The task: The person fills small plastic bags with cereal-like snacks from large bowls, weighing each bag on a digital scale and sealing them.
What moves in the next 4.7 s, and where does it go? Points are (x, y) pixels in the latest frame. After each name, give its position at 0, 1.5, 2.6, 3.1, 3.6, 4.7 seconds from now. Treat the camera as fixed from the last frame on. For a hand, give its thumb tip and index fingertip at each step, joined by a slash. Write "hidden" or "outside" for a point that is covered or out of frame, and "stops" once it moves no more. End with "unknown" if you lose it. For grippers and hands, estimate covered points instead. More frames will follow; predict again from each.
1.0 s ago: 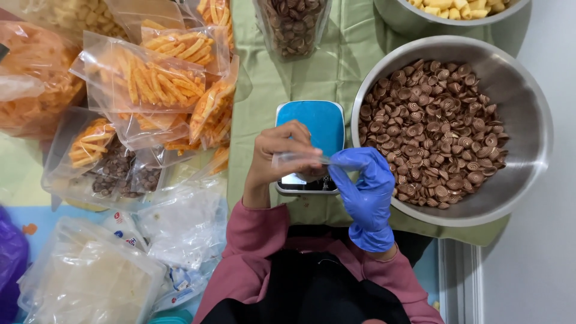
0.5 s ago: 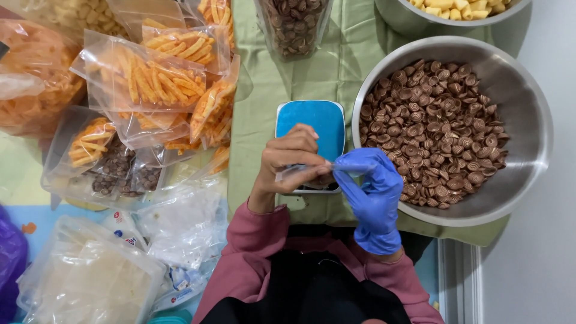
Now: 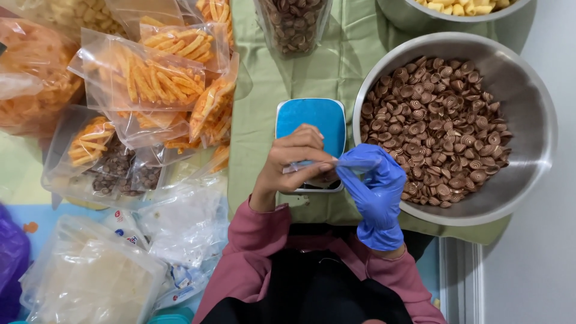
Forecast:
clear zip bag of chocolate cereal: (320, 172) (319, 162) (313, 130) (313, 129) (304, 107) (282, 123)
left hand: (333, 164)/(334, 163) (305, 146)/(308, 144) (315, 155)/(304, 110) (301, 121)/(301, 125) (301, 135)/(278, 86) (286, 126)/(268, 92)
right hand: (331, 164)/(341, 161) (318, 182)/(330, 143) (300, 162)/(308, 131) (312, 148)/(314, 135) (298, 119)/(291, 118) (306, 158)/(310, 139)

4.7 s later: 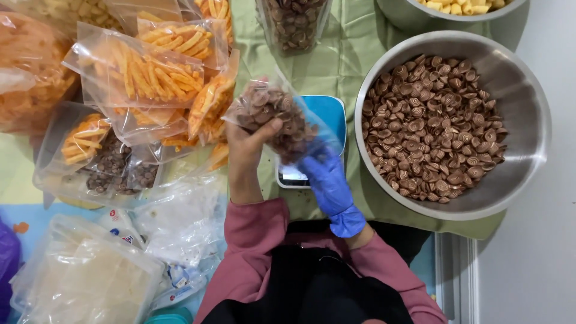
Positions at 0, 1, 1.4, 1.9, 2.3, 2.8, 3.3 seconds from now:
clear zip bag of chocolate cereal: (279, 121) (276, 126) (304, 143) (296, 139) (308, 143) (287, 121) (265, 30)
left hand: (284, 125)/(265, 91) (299, 146)/(283, 120) (317, 169)/(304, 144) (308, 154)/(293, 136) (315, 171)/(324, 147) (283, 162)/(275, 134) (269, 61)/(257, 39)
right hand: (303, 157)/(308, 138) (308, 163)/(326, 128) (292, 170)/(302, 146) (289, 176)/(297, 153) (342, 129)/(319, 124) (279, 150)/(292, 116) (300, 141)/(300, 118)

